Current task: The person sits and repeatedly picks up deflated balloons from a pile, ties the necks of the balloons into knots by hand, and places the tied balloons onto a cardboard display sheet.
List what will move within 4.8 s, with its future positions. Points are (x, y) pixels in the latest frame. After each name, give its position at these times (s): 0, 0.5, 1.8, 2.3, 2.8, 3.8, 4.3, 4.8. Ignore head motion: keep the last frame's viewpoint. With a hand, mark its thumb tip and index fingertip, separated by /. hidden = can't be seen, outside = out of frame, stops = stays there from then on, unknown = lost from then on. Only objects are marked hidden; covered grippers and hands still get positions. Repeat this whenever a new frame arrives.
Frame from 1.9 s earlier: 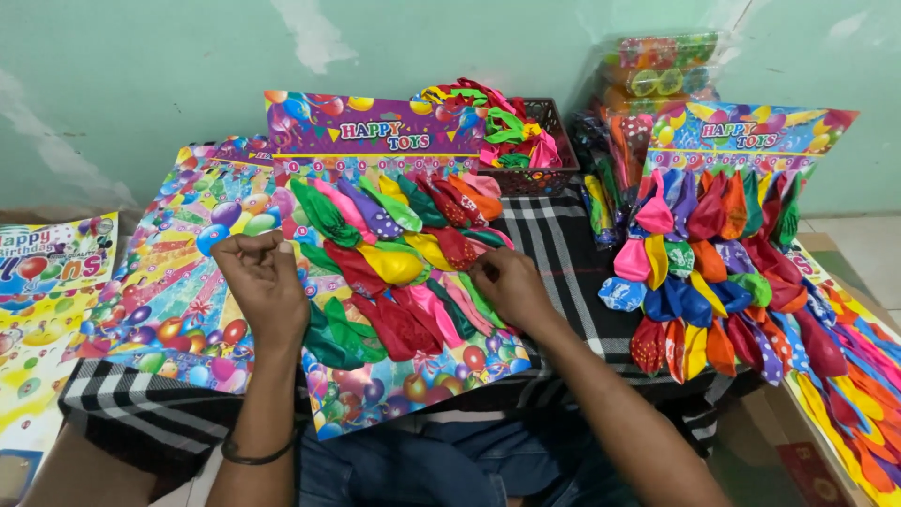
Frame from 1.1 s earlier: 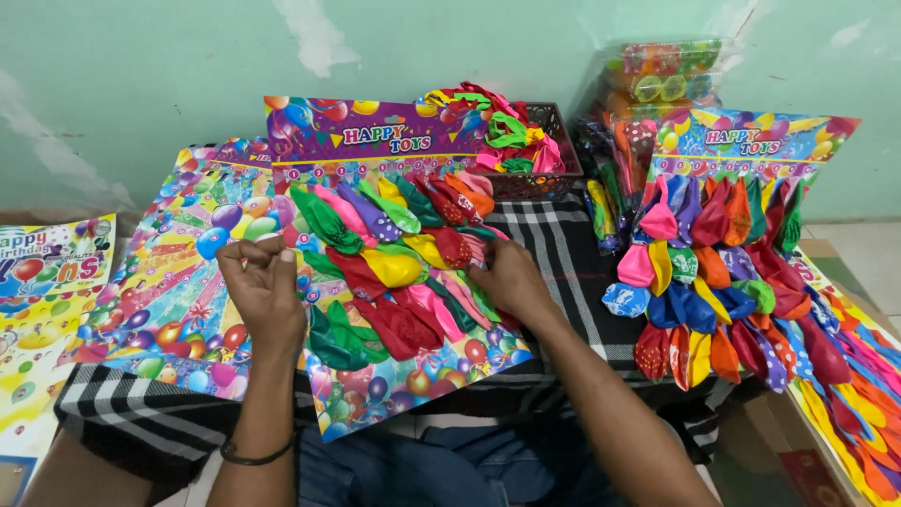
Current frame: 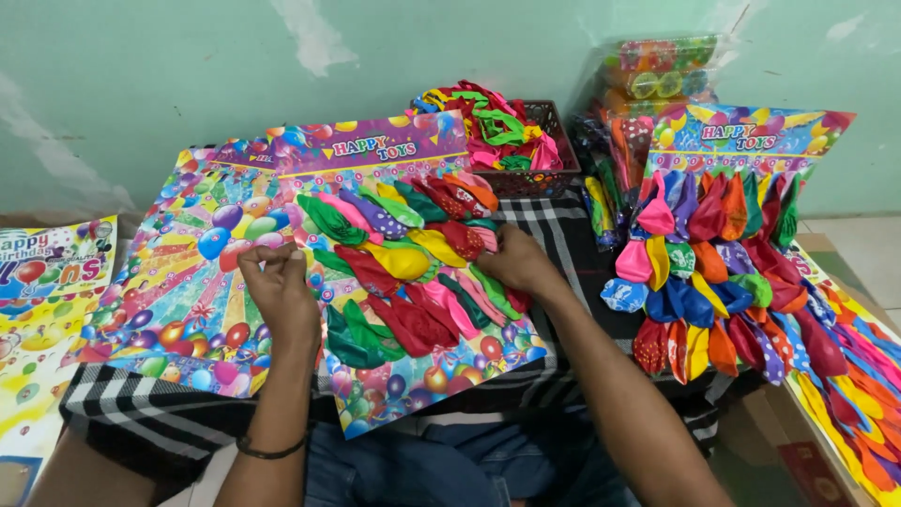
dark red balloon: (517, 300) (515, 302) (499, 267) (510, 290) (506, 293) hidden hidden hidden
left hand: (296, 256)/(269, 254) (299, 259)/(273, 258) (330, 266)/(289, 237) (480, 289)/(493, 265) (472, 279)/(484, 255) (439, 123)/(435, 121) (448, 111)/(449, 117) (455, 101)/(457, 108)
right hand: (476, 260)/(488, 248) (480, 261)/(493, 251) (504, 276)/(490, 251) (521, 284)/(512, 268) (512, 316)/(513, 305) (487, 269)/(489, 264) stops

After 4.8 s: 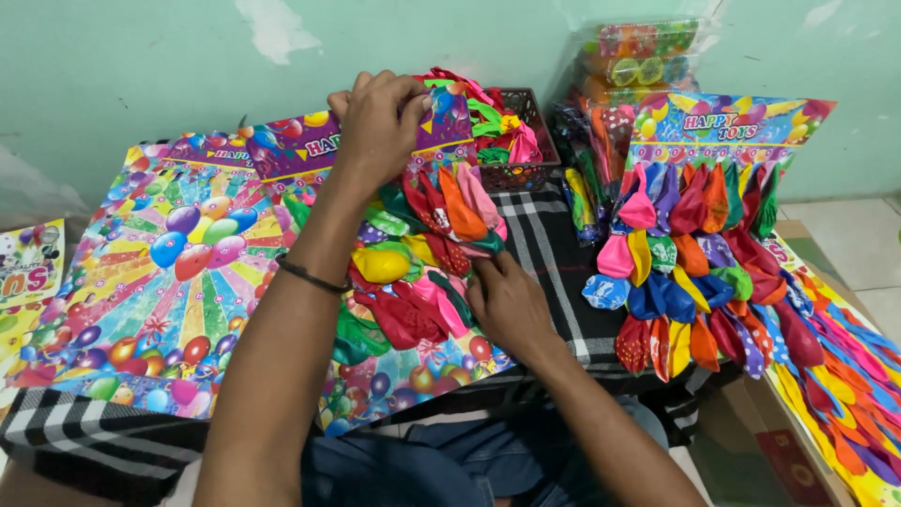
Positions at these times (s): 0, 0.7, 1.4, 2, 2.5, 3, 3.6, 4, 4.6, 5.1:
red balloon: hidden hidden hidden hidden hidden hidden (516, 106) (472, 202) (405, 239) (406, 233)
left hand: (428, 96)/(430, 104) (469, 290)/(484, 279) (499, 228)/(494, 218) (493, 159)/(493, 153) (483, 132)/(493, 117) (475, 115)/(476, 87) (511, 118)/(512, 104) (453, 189)/(457, 178) (395, 188)/(396, 178) (397, 192)/(398, 177)
right hand: (473, 276)/(472, 268) (505, 312)/(501, 297) (547, 211)/(539, 201) (514, 162)/(512, 160) (518, 129)/(517, 113) (508, 133)/(495, 140) (527, 115)/(522, 137) (502, 198)/(475, 198) (396, 197)/(397, 186) (404, 189)/(401, 181)

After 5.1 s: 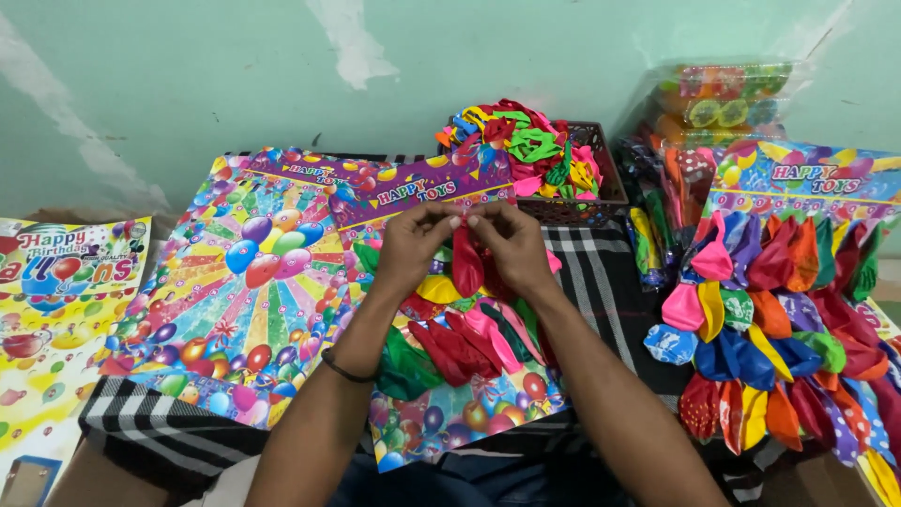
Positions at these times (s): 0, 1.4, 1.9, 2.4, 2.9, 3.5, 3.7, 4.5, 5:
red balloon: (466, 262) (471, 261) (472, 261) (467, 263) (471, 261) (471, 262) (473, 260) (453, 263) (452, 412)
left hand: (461, 221)/(464, 206) (469, 226)/(466, 204) (460, 223)/(463, 210) (465, 221)/(461, 210) (463, 220)/(462, 208) (465, 218)/(466, 203) (463, 217)/(465, 205) (452, 218)/(433, 201) (402, 386)/(363, 364)
right hand: (469, 219)/(466, 210) (469, 221)/(470, 210) (467, 220)/(464, 209) (469, 222)/(462, 211) (471, 223)/(466, 209) (469, 220)/(468, 207) (473, 217)/(468, 205) (453, 222)/(450, 207) (398, 377)/(393, 372)

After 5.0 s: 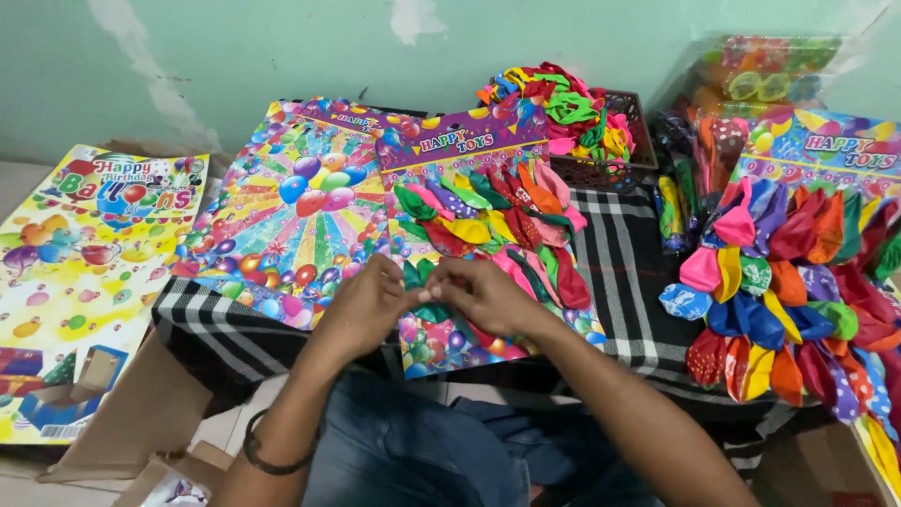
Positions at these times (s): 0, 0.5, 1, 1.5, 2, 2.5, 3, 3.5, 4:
red balloon: (476, 330) (462, 316) (449, 303) (459, 322) (459, 327) (453, 309) (435, 315) (433, 328) (446, 332)
left hand: (433, 300)/(399, 282) (401, 297)/(390, 275) (409, 286)/(394, 261) (413, 285)/(397, 260) (416, 283)/(399, 259) (414, 283)/(397, 261) (413, 296)/(404, 278) (415, 308)/(414, 302) (480, 229)/(479, 221)
right hand: (431, 293)/(426, 290) (432, 295)/(431, 291) (426, 302)/(420, 290) (425, 304)/(422, 296) (428, 302)/(425, 293) (433, 308)/(432, 293) (436, 320)/(419, 291) (439, 351)/(441, 344) (587, 245)/(576, 233)

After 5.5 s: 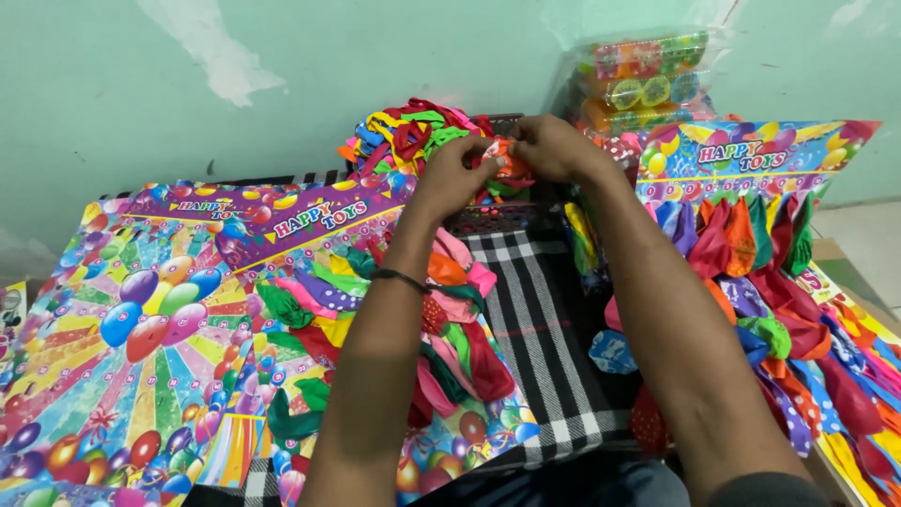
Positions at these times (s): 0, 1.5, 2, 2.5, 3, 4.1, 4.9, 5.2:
orange balloon with white print: (504, 158) (358, 284) (357, 278) (350, 289) (335, 377) hidden (340, 448) (336, 452)
left hand: (502, 162)/(500, 146) (364, 263)/(362, 242) (351, 253)/(352, 232) (343, 252)/(349, 234) (315, 339)/(323, 318) (267, 458)/(244, 443) (264, 439)/(243, 413) (269, 437)/(242, 416)
right hand: (513, 148)/(511, 149) (361, 265)/(358, 248) (366, 258)/(362, 244) (351, 256)/(350, 238) (334, 332)/(328, 314) (292, 506)/(299, 493) (318, 457)/(316, 440) (315, 458)/(322, 442)

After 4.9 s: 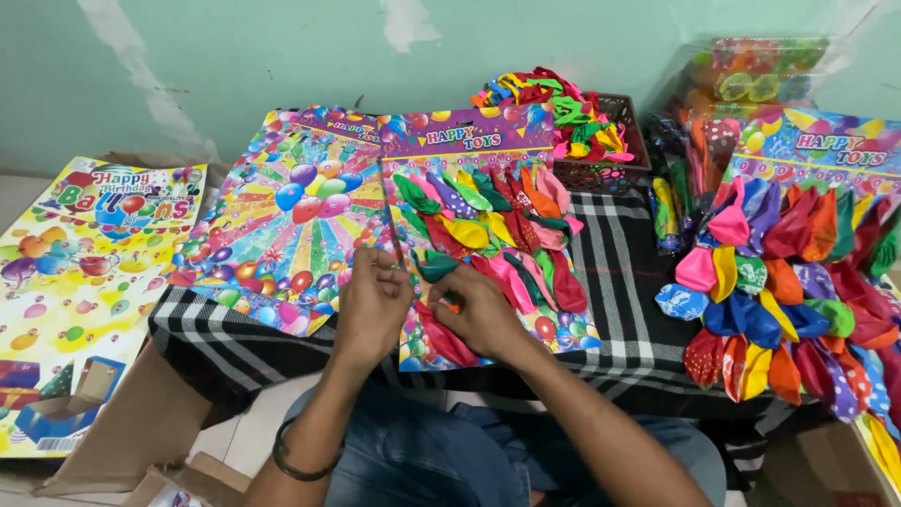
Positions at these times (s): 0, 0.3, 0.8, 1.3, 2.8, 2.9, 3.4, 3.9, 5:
orange balloon with white print: (452, 306) (447, 309) (445, 308) (447, 313) (442, 333) (442, 333) hidden hidden hidden
left hand: (400, 283)/(388, 261) (403, 283)/(388, 263) (400, 278)/(383, 261) (394, 276)/(376, 263) (498, 252)/(498, 247) (566, 181)/(571, 174) (565, 148)/(563, 149) (571, 112)/(578, 113) (540, 125)/(546, 115)
right hand: (433, 310)/(432, 299) (429, 313)/(433, 305) (427, 308)/(427, 300) (433, 316)/(420, 292) (596, 208)/(583, 202) (629, 146)/(618, 143) (585, 160)/(576, 148) (621, 109)/(612, 121) (606, 120)/(605, 107)

